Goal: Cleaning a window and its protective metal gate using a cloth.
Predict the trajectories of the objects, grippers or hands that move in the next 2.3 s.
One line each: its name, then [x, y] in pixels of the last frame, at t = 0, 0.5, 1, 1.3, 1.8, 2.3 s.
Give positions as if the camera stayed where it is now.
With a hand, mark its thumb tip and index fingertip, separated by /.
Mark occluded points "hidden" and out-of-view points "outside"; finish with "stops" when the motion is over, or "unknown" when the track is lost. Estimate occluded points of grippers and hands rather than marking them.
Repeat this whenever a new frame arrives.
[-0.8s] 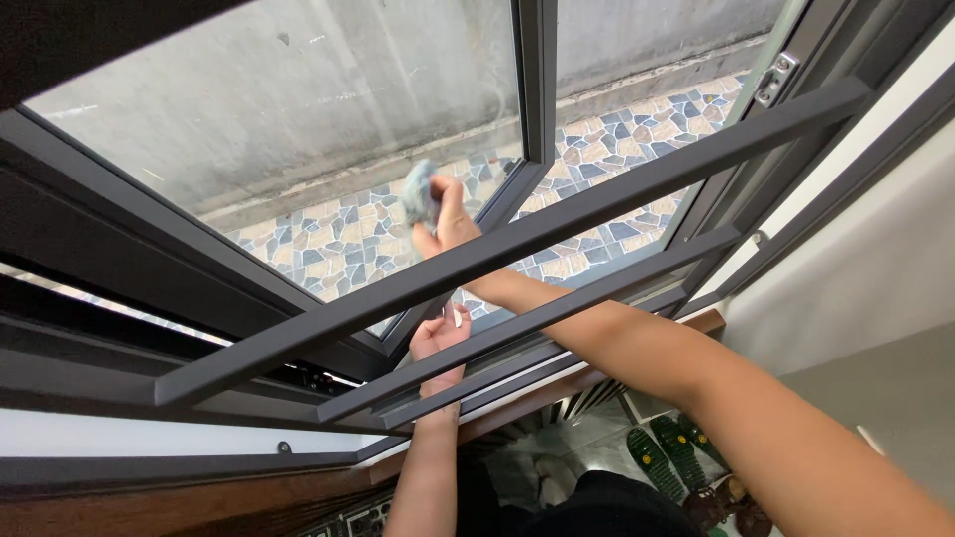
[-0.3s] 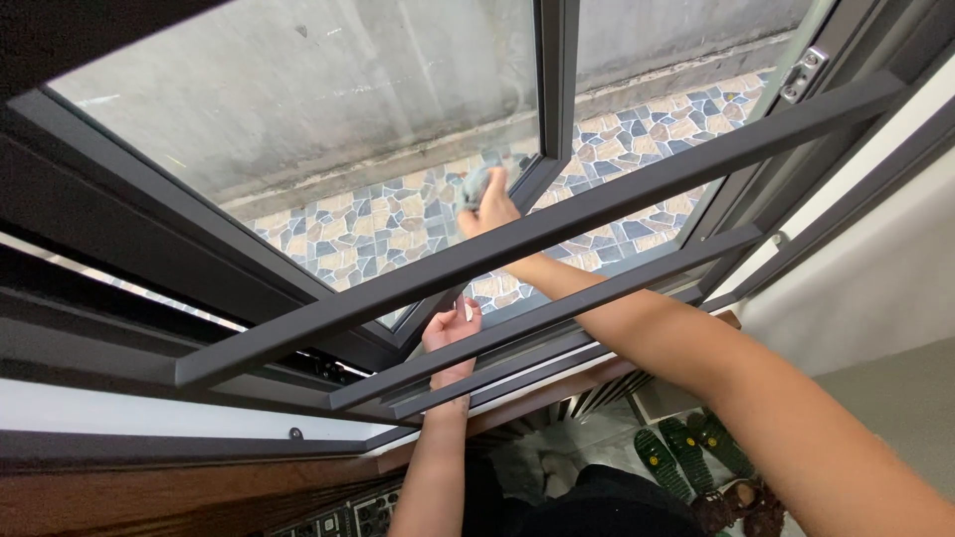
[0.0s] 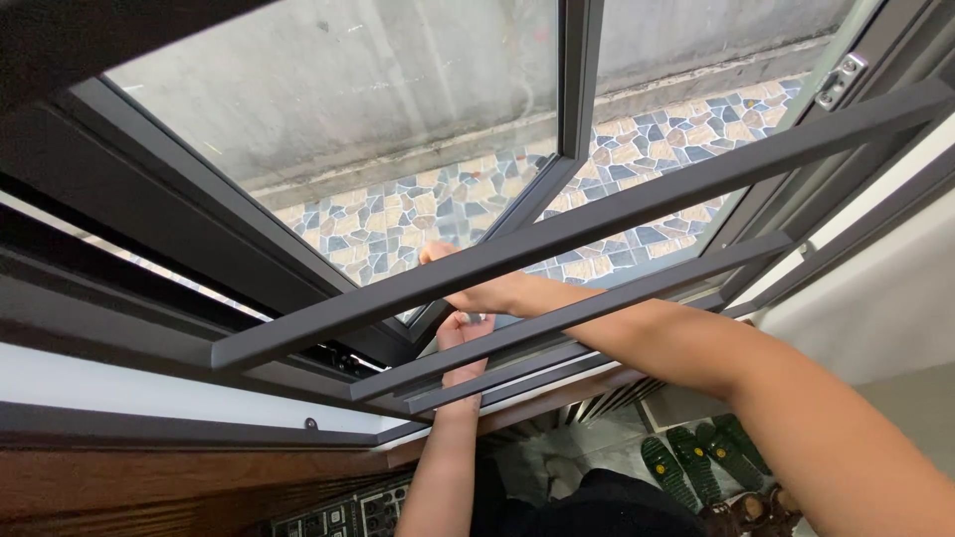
light blue cloth: [468, 197] [400, 227] [367, 206] [379, 242] [431, 231] [528, 157]
left hand: [475, 314]/[475, 308] [470, 311]/[467, 291] [466, 308]/[462, 293] [464, 307]/[462, 282] stops
right hand: [434, 279]/[431, 258] [430, 245]/[417, 211] [391, 253]/[352, 231] [401, 271]/[369, 260] [437, 278]/[450, 276] [517, 181]/[533, 161]

